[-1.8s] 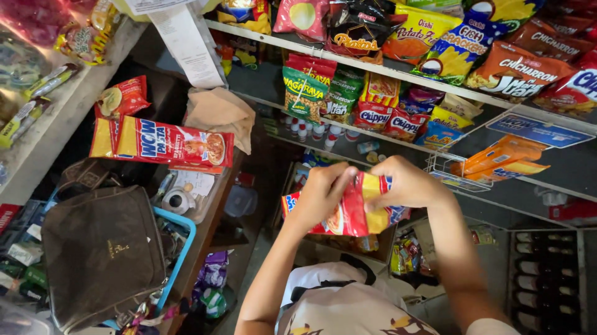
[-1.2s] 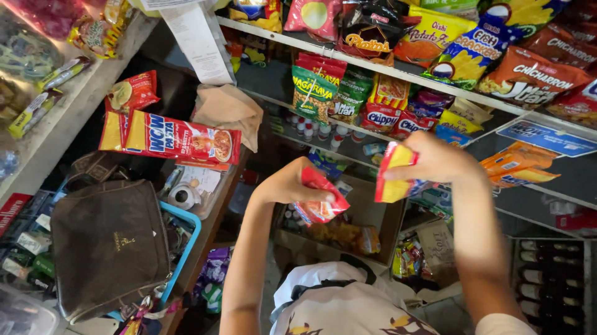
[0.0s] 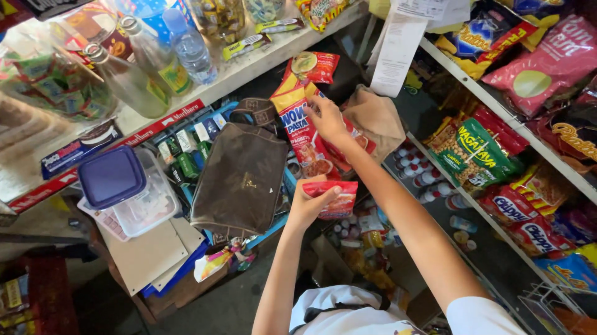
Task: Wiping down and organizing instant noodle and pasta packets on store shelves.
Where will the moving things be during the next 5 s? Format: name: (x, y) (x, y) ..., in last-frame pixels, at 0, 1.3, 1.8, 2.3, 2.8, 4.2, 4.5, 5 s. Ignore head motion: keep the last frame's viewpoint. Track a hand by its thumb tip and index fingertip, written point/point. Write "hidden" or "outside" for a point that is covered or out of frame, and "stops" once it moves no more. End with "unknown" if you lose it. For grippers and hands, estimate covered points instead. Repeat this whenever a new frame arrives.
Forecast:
red Wow Pasta packet: (304, 135) (309, 114) (309, 114) (309, 114) (309, 114) (309, 114) (309, 114) hidden
red Wow Pasta packet: (331, 200) (479, 243) (485, 240) (466, 226) (414, 201) (388, 198) (359, 177) (296, 110)
red Wow Pasta packet: (336, 193) (487, 250) (502, 253) (483, 234) (479, 227) (463, 227) (489, 202) (337, 168)
left hand: (339, 189)/(329, 197) (510, 223)/(509, 209) (506, 225)/(493, 224) (487, 198)/(478, 203) (462, 192)/(450, 193) (435, 215)/(408, 210) (384, 164)/(379, 163) (278, 72)/(268, 69)
right hand: (306, 108)/(310, 101) (482, 234)/(492, 230) (504, 234)/(502, 231) (489, 213)/(489, 210) (466, 221)/(474, 213) (451, 226)/(451, 218) (479, 175)/(475, 177) (307, 138)/(308, 119)

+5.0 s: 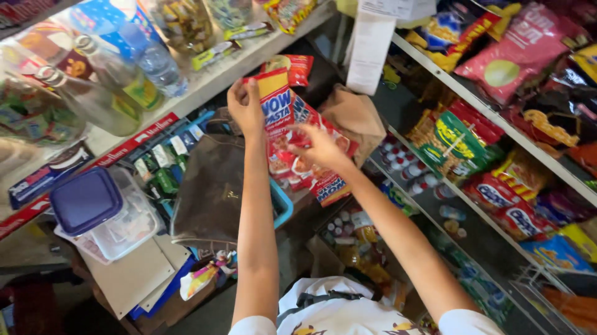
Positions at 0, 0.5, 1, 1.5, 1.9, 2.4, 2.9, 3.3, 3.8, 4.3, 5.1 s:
red Wow Pasta packet: (278, 119) (286, 124) (306, 125) stops
red Wow Pasta packet: (322, 175) (329, 168) (366, 159) (358, 174) (365, 162) (426, 194) (441, 239) (469, 239) (456, 190) (463, 235) (434, 179)
beige cloth: (354, 116) (354, 116) (354, 116) (364, 101) (434, 120) (476, 138) (490, 192) (577, 202) (459, 207) (487, 194) (463, 241)
left hand: (255, 83)/(245, 81) (298, 131)/(296, 126) (350, 153)/(338, 137) (355, 164)/(356, 162) (347, 147)/(357, 141) (415, 172)/(425, 162) (458, 223)/(471, 215) (467, 220)/(476, 210) (430, 184)/(451, 181) (461, 201)/(470, 185) (412, 166)/(437, 160)
right hand: (289, 148)/(288, 128) (307, 150)/(307, 143) (367, 127)/(361, 130) (376, 114)/(382, 101) (432, 137)/(454, 117) (468, 132)/(489, 114) (474, 194)/(511, 168) outside/(596, 211) (440, 221)/(471, 194) (476, 188)/(515, 173) (468, 236)/(470, 226)

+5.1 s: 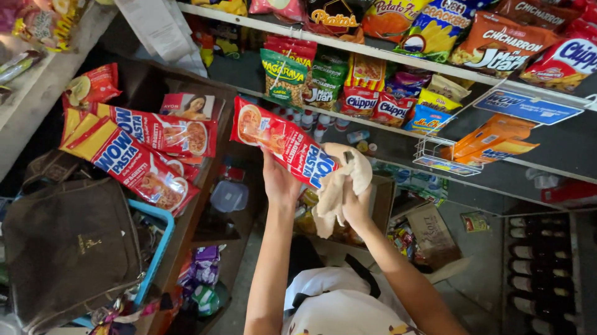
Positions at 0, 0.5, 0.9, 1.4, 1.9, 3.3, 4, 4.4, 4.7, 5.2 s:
red Wow Pasta packet: (287, 147) (310, 163) (318, 176) (318, 177) (329, 147) (303, 152) (293, 148) (307, 158) (297, 149) (295, 182)
beige cloth: (341, 184) (355, 151) (340, 161) (342, 157) (352, 159) (335, 182) (334, 175) (385, 151) (339, 177) (332, 172)
left hand: (261, 147)/(280, 129) (307, 158)/(309, 156) (317, 160)/(318, 157) (301, 149)/(307, 144) (319, 157)/(338, 162) (265, 142)/(276, 114) (243, 135)/(253, 105) (243, 140)/(252, 110) (264, 147)/(287, 122) (349, 171)/(325, 137)
right hand: (344, 177)/(341, 168) (359, 153)/(357, 129) (330, 161)/(339, 144) (348, 193)/(345, 152) (344, 152)/(345, 144) (331, 184)/(345, 160) (329, 177)/(339, 151) (376, 135)/(379, 132) (341, 165)/(348, 150) (319, 170)/(335, 136)

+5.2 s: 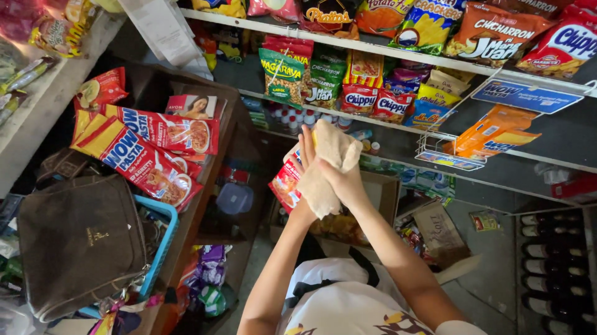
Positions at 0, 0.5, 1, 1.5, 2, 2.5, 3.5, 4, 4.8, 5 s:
red Wow Pasta packet: (293, 177) (312, 196) (308, 188) (339, 169) (302, 152) (312, 161) (325, 185) (339, 165) (290, 112) (340, 149)
beige cloth: (328, 166) (329, 173) (341, 146) (395, 118) (359, 165) (314, 140) (340, 149) (386, 125) (326, 177) (350, 147)
left hand: (345, 165)/(320, 132) (328, 180)/(317, 148) (296, 200)/(306, 165) (309, 177)/(326, 169) (293, 157)/(322, 152) (322, 181)/(333, 172) (316, 174)/(331, 173) (325, 167)/(340, 173) (280, 131)/(311, 123) (326, 160)/(335, 153)
right hand: (316, 164)/(331, 131) (322, 162)/(328, 150) (324, 141)/(332, 129) (388, 110)/(399, 97) (357, 187)/(352, 177) (304, 150)/(306, 138) (336, 134)/(340, 127) (410, 113)/(397, 108) (321, 169)/(320, 155) (343, 145)/(344, 135)

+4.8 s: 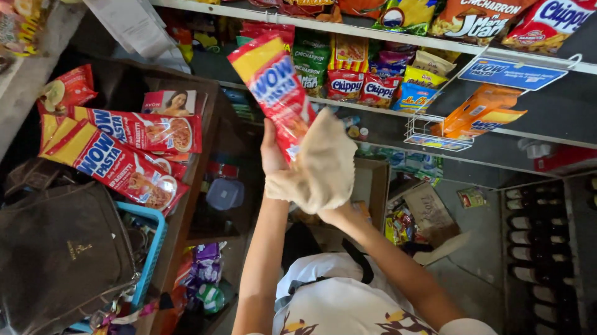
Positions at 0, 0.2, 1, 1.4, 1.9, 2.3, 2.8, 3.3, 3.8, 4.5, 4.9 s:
red Wow Pasta packet: (277, 98) (332, 135) (342, 122) (338, 138) (312, 106) (294, 150) (214, 104) (178, 108) (125, 142) (223, 127) (337, 141)
beige cloth: (319, 166) (342, 132) (339, 149) (355, 142) (321, 159) (292, 103) (232, 167) (222, 135) (162, 74) (180, 103) (180, 103)
left hand: (267, 119)/(300, 108) (318, 148)/(326, 139) (330, 163)/(330, 140) (324, 170)/(319, 153) (302, 159)/(304, 140) (285, 169)/(291, 154) (192, 160)/(228, 140) (182, 140)/(187, 138) (140, 157)/(146, 151) (213, 140)/(212, 135) (318, 172)/(317, 164)
right hand: (313, 157)/(311, 143) (335, 130)/(335, 119) (334, 141)/(324, 137) (352, 132)/(351, 131) (295, 183)/(306, 152) (277, 110)/(278, 108) (214, 156)/(215, 152) (190, 111)/(196, 113) (156, 107)/(150, 94) (231, 147)/(228, 130) (334, 153)/(334, 143)

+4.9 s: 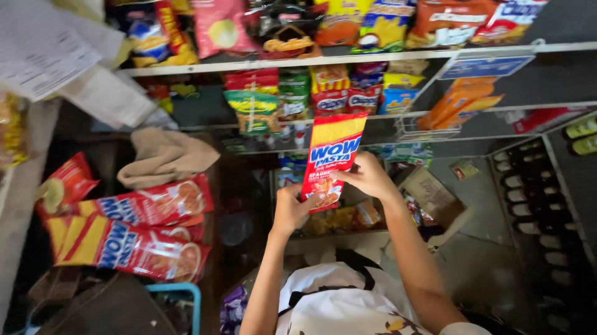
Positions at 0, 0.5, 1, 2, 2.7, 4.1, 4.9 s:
red Wow Pasta packet: (331, 162) (423, 134) (428, 125) (434, 121) stops
bunch of orange packets: (460, 104) (460, 104) (460, 104) (460, 104) (460, 104) (468, 131) (466, 129)
left hand: (321, 196)/(317, 187) (406, 145)/(401, 133) (415, 121)/(410, 123) (427, 114)/(428, 112) (416, 128)/(416, 124) (459, 143)/(449, 119) (468, 92)/(464, 72)
right hand: (332, 175)/(330, 164) (417, 140)/(419, 133) (431, 124)/(441, 117) (431, 124)/(445, 104) (430, 134)/(435, 120) (485, 132)/(484, 115) (482, 123)/(476, 112)

